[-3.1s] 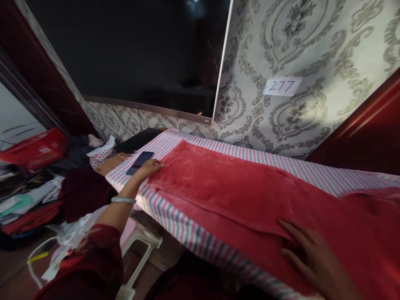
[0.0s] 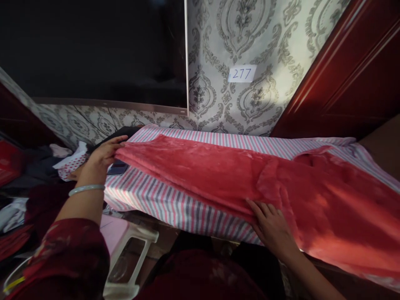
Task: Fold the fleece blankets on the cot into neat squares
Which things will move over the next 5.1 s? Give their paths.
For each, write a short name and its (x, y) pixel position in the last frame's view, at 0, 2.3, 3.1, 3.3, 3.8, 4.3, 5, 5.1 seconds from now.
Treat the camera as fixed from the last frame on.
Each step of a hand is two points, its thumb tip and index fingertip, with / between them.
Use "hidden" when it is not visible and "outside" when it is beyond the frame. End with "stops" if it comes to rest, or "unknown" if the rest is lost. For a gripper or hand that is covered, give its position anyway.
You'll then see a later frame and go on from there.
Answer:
red fleece blanket: (266, 183) (277, 172) (270, 181) stops
right hand: (253, 217)/(245, 199) (273, 193)/(263, 186) (283, 214)/(270, 204) (281, 214)/(269, 201) (284, 216)/(273, 208) (252, 210)/(247, 201) (252, 209)/(246, 204) (254, 209)/(249, 206)

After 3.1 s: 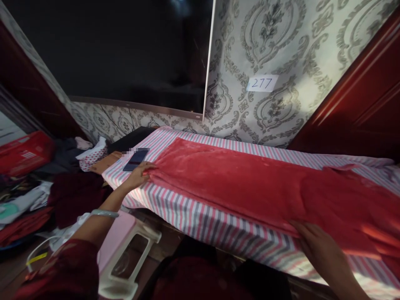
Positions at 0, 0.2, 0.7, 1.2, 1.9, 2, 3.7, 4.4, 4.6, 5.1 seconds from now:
red fleece blanket: (288, 195) (286, 192) (285, 194) (285, 193) (287, 192) (287, 192) (268, 185) (266, 187) stops
left hand: (152, 174)/(157, 169) (152, 168)/(151, 167) (148, 174)/(150, 169) (182, 190)/(187, 185) (183, 190)/(189, 187) (184, 190)/(188, 189) (177, 137)/(174, 138) unknown
right hand: (300, 233)/(285, 220) (298, 233)/(284, 217) (302, 236)/(288, 225) (265, 224)/(260, 214) (265, 222)/(259, 217) (268, 223)/(261, 219) (214, 206)/(207, 190) stops

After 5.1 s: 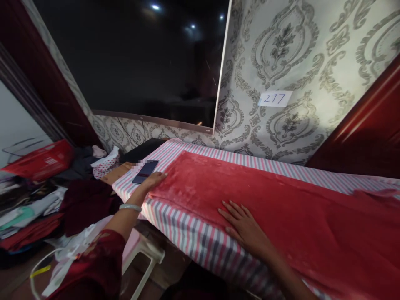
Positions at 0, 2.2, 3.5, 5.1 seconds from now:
red fleece blanket: (291, 217) (295, 218) (271, 201) hidden
left hand: (167, 173)/(165, 180) (181, 154)/(176, 154) (247, 172)/(248, 166) (244, 176)/(243, 171)
right hand: (225, 227)/(218, 211) (237, 227)/(219, 208) (242, 233)/(234, 220) unknown

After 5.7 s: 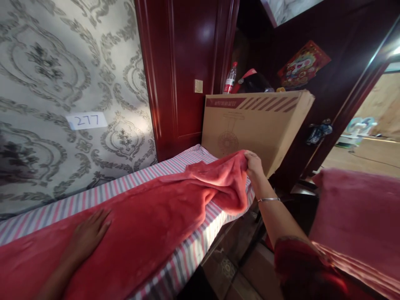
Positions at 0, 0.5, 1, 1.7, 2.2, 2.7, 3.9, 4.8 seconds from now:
red fleece blanket: (147, 218) (134, 236) (103, 252) (92, 270) (92, 267) (67, 287) (62, 290) (70, 279)
left hand: (107, 223)/(108, 214) (111, 213)/(114, 211) (130, 243)/(133, 238) (152, 258)/(163, 252) (78, 298)/(95, 284) (163, 276)/(174, 266) (171, 246)/(179, 243) outside/(85, 281)
right hand: (243, 153)/(245, 151) (182, 161)/(172, 155) unknown

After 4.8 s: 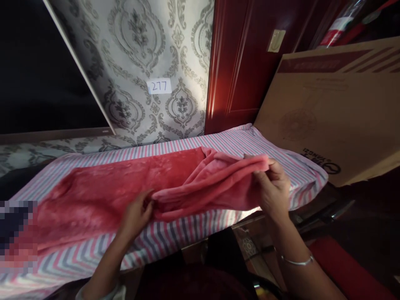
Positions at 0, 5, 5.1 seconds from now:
red fleece blanket: (153, 185) (182, 175) (186, 173)
right hand: (253, 166)/(253, 162) (321, 172)/(324, 172) (322, 171)/(333, 169)

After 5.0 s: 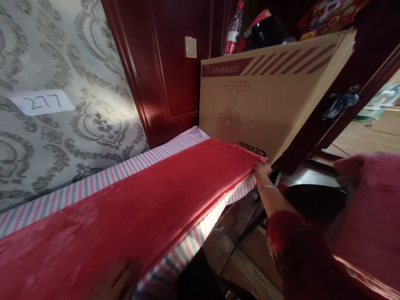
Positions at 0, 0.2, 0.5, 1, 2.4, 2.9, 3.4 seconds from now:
red fleece blanket: (128, 217) (127, 218) (147, 206) stops
right hand: (257, 163)/(259, 162) (257, 163)/(262, 159) (218, 173)/(218, 165) (219, 160)/(217, 158) (205, 145)/(205, 141) (191, 154)/(192, 149) (185, 164)/(185, 158)

